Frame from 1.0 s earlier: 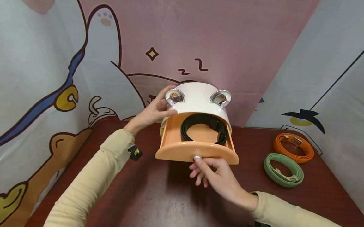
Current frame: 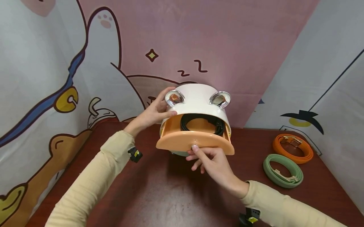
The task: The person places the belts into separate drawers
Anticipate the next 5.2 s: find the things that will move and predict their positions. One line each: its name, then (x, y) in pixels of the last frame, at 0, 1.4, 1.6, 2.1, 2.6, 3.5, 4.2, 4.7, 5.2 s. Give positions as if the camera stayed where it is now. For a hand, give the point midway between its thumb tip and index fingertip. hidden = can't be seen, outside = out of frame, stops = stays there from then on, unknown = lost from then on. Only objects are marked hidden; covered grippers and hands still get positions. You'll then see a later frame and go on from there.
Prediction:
orange drawer with silver knob: (195, 141) (195, 131) (195, 130) (195, 126) (196, 124) stops
yellow drawer with silver knob: hidden (185, 141) (185, 141) (185, 141) (185, 141) (185, 141) (185, 141) (185, 141) (196, 139)
right hand: (194, 151) (194, 139) (195, 138) (195, 136) (195, 132) (196, 131) (197, 138) (199, 146) (196, 147)

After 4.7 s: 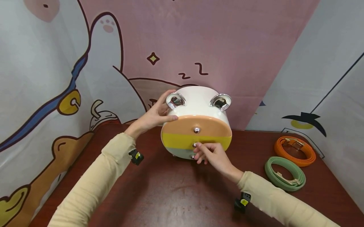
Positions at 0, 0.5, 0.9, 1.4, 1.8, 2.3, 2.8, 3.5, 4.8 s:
yellow drawer with silver knob: (195, 141) (196, 141) (195, 141) (196, 140) (196, 143) (196, 145) (197, 148) (197, 152) (198, 159)
right hand: (200, 148) (197, 149) (196, 145) (196, 146) (195, 150) (196, 152) (196, 157) (197, 162) (196, 169)

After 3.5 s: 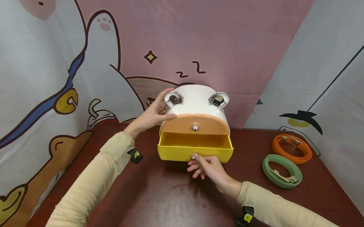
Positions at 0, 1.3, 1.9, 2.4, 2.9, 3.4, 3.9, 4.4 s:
yellow drawer with silver knob: (195, 150) (195, 157) (195, 161) (195, 165) stops
right hand: (195, 160) (194, 168) (194, 172) (194, 176) (196, 186) (207, 197) (225, 191) (243, 177)

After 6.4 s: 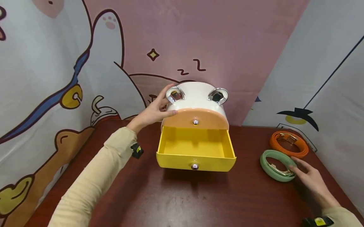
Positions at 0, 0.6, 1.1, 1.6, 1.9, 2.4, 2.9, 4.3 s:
coiled green belt: (279, 165) (268, 165) (260, 165) (254, 162) (254, 156) (255, 147) (256, 137) (240, 133)
right hand: (296, 160) (282, 160) (275, 159) (270, 155) (270, 149) (272, 140) (274, 128) (253, 122)

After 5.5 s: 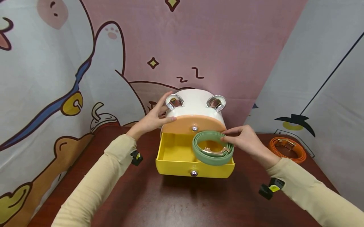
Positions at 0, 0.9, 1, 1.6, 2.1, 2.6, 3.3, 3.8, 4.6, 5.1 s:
coiled green belt: (213, 148) (201, 148) stops
right hand: (225, 137) (217, 140) (217, 140) (217, 140) (214, 139) (212, 145) (209, 157) (208, 164) (201, 180) (198, 181)

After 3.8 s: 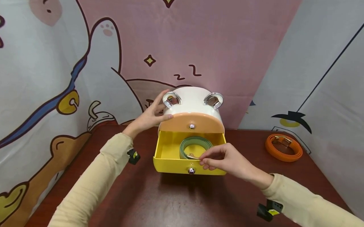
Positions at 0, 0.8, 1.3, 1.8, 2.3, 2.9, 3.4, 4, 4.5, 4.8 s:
yellow drawer with silver knob: (192, 163) (192, 163) (193, 163) (193, 164) (192, 161) (191, 159) (191, 156) (191, 152) (192, 148) (191, 146)
right hand: (205, 162) (199, 178) (195, 179) (194, 174) (194, 169) (192, 166) (192, 163) (193, 158) (193, 153) (193, 152)

